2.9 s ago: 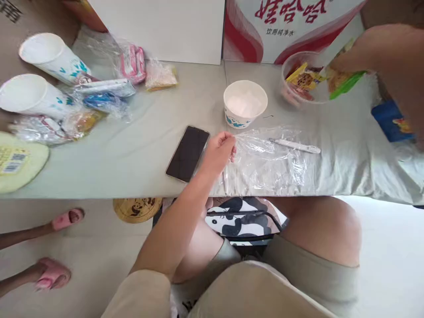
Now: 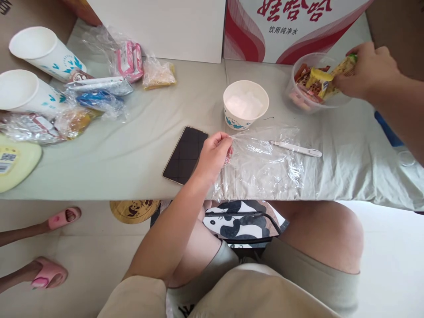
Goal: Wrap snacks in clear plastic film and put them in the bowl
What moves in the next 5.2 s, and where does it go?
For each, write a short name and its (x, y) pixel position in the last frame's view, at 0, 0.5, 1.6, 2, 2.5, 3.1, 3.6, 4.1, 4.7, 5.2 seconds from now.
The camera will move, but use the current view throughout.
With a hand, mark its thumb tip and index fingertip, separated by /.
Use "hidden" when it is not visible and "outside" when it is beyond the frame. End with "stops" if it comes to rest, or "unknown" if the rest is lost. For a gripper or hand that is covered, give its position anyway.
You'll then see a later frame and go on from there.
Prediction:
sheet of clear plastic film: (264, 166) (260, 165) (274, 168) (283, 167) (291, 156) (281, 155) (272, 162) stops
left hand: (232, 140)/(230, 147) (234, 138)/(230, 145) (241, 179)/(241, 180) (243, 174)/(228, 166) (250, 156)/(240, 157) (239, 147)/(232, 149) (233, 148)/(230, 149) (236, 151)/(233, 152) (236, 145)/(235, 145) (233, 146)/(233, 134)
right hand: (316, 76)/(351, 56) (295, 156)/(289, 153) (302, 184)/(302, 186) (330, 175)/(332, 175) (338, 152)/(344, 156) (325, 159)/(334, 140) (316, 173)/(305, 162) (312, 182)/(301, 163) (313, 180)/(305, 167) (312, 178)/(307, 177)

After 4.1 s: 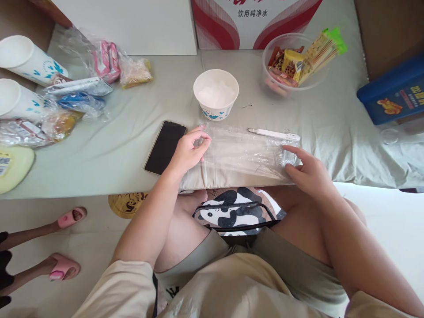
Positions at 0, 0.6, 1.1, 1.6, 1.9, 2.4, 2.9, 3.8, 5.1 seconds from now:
sheet of clear plastic film: (248, 154) (248, 152) (249, 152) (249, 155) (249, 157) (255, 174) (251, 201) (260, 139) (248, 152)
left hand: (211, 141)/(210, 143) (211, 136)/(212, 136) (210, 138)/(209, 126) (209, 139)/(213, 131) (209, 140)/(213, 129) (222, 154)/(224, 139) (229, 162)/(227, 150) (235, 146)/(235, 143) (234, 150)/(227, 145)
right hand: (288, 167)/(280, 150) (289, 165)/(284, 153) (288, 164)/(286, 163) (287, 168)/(284, 151) (287, 174)/(272, 162) (276, 173)/(265, 163) (246, 187)/(256, 186) (262, 154)/(264, 151) (263, 149)/(270, 128)

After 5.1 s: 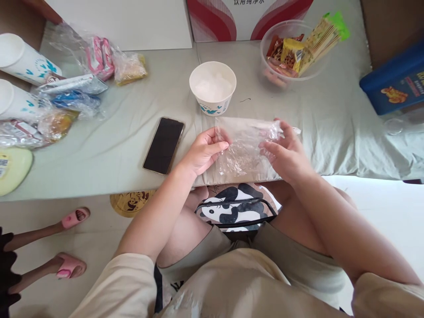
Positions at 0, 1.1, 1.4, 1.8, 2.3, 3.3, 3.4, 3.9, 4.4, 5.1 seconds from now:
sheet of clear plastic film: (246, 147) (245, 157) (243, 157) (242, 157) (243, 161) (245, 145) (246, 143) (249, 141) (247, 143) (242, 147)
left hand: (232, 145)/(226, 140) (231, 135)/(231, 145) (231, 134)/(231, 145) (230, 133)/(230, 145) (229, 135)/(231, 146) (236, 147)/(229, 144) (235, 146)/(229, 143) (224, 139)/(223, 136) (224, 146)/(222, 137) (246, 160)/(246, 134)
right hand: (262, 143)/(269, 121) (264, 138)/(262, 141) (269, 135)/(264, 141) (273, 134)/(264, 131) (268, 134)/(271, 143) (254, 149)/(256, 149) (255, 147)/(257, 148) (264, 142)/(269, 139) (259, 147)/(270, 133) (246, 168)/(247, 168)

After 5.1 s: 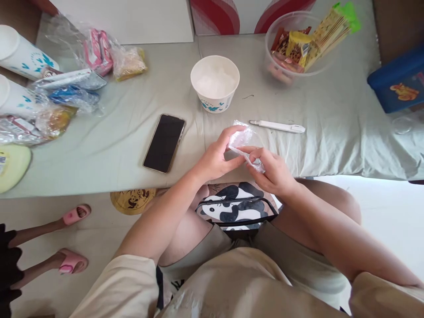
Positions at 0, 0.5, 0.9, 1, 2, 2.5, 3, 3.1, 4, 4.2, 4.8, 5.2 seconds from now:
sheet of clear plastic film: (245, 146) (239, 143) (253, 149) (256, 145) (251, 147) (247, 148) (243, 147) (245, 148) (217, 92) (202, 87) (237, 69) (372, 83)
white paper cup with blue print: (215, 84) (215, 84) (215, 84) (215, 84) (215, 84) (215, 84) (215, 84) (215, 84) (215, 84) (215, 84) (242, 66) (366, 84)
left hand: (249, 159)/(249, 132) (238, 141)/(224, 145) (253, 159)/(243, 152) (252, 158)/(246, 152) (243, 152)/(242, 129) (238, 149)/(239, 136) (237, 148)/(240, 138) (235, 145)/(238, 136) (223, 145)/(226, 148) (224, 146)/(229, 147) (230, 128)/(231, 128) (282, 128)/(280, 130)
right hand: (248, 166)/(249, 167) (244, 168)/(247, 141) (246, 162)/(245, 160) (249, 158)/(250, 159) (256, 149)/(269, 134) (250, 152)/(260, 124) (242, 146)/(247, 141) (243, 147)/(249, 150) (206, 94)/(217, 95) (212, 90)/(211, 89) (254, 97)/(252, 98) (368, 103)/(364, 103)

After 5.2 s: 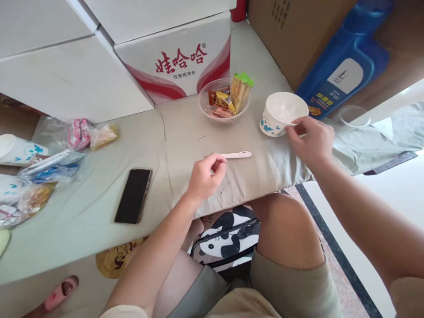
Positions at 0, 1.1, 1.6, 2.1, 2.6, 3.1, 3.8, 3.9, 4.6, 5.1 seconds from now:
white paper cup with blue print: (19, 150) (19, 150) (19, 150) outside (173, 115) (179, 107) stops
yellow snack wrapped in clear film: (103, 136) (103, 136) (103, 136) (103, 136) (103, 136) (103, 136) (195, 152) (201, 152) (186, 150) (183, 156)
white utility knife: (233, 155) (233, 155) (233, 155) (233, 155) (233, 155) hidden hidden hidden (227, 158) (201, 167)
left hand: (224, 165)/(225, 166) (162, 175)/(164, 180) (129, 190)/(119, 204) (124, 192)/(117, 203) (147, 186)/(140, 195) (109, 174)/(107, 185) (151, 166)/(150, 174) (180, 161)/(182, 166) (189, 153)/(186, 145) (191, 167)/(181, 152)
right hand: (287, 128)/(287, 128) (210, 150)/(228, 154) (33, 170)/(42, 170) (0, 165)/(4, 168) (175, 129)/(175, 130) (122, 148)/(101, 139) (198, 161)/(194, 145) (205, 162)/(202, 146) (228, 160)/(223, 150) (198, 166)/(202, 166)

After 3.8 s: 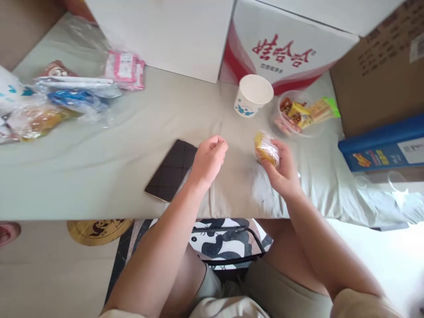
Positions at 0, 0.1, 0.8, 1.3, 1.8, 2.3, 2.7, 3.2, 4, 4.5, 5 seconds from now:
yellow snack wrapped in clear film: (266, 149) (272, 152) (253, 142) (247, 147) (257, 144) (247, 142) (241, 150) (246, 168) (245, 165) (255, 155) (252, 155)
white utility knife: hidden hidden (276, 166) (273, 168) (272, 167) (277, 160) (285, 156) (305, 161) stops
left hand: (227, 145)/(223, 153) (257, 152)/(250, 158) (260, 147)/(249, 137) (253, 161)/(242, 142) (263, 162)/(251, 141) (253, 156)/(236, 130) (245, 154)/(234, 127) (233, 141)/(232, 146) (231, 140)/(233, 146) (217, 131)/(215, 136) (219, 139)/(221, 129)
right hand: (262, 159)/(266, 142) (270, 163)/(274, 146) (278, 169)/(274, 157) (273, 165)/(265, 166) (266, 168)/(268, 168) (273, 164)/(270, 159) (277, 160)/(275, 151) (262, 171)/(256, 158) (256, 174)/(248, 167) (296, 160)/(291, 159) (288, 159)/(284, 149)

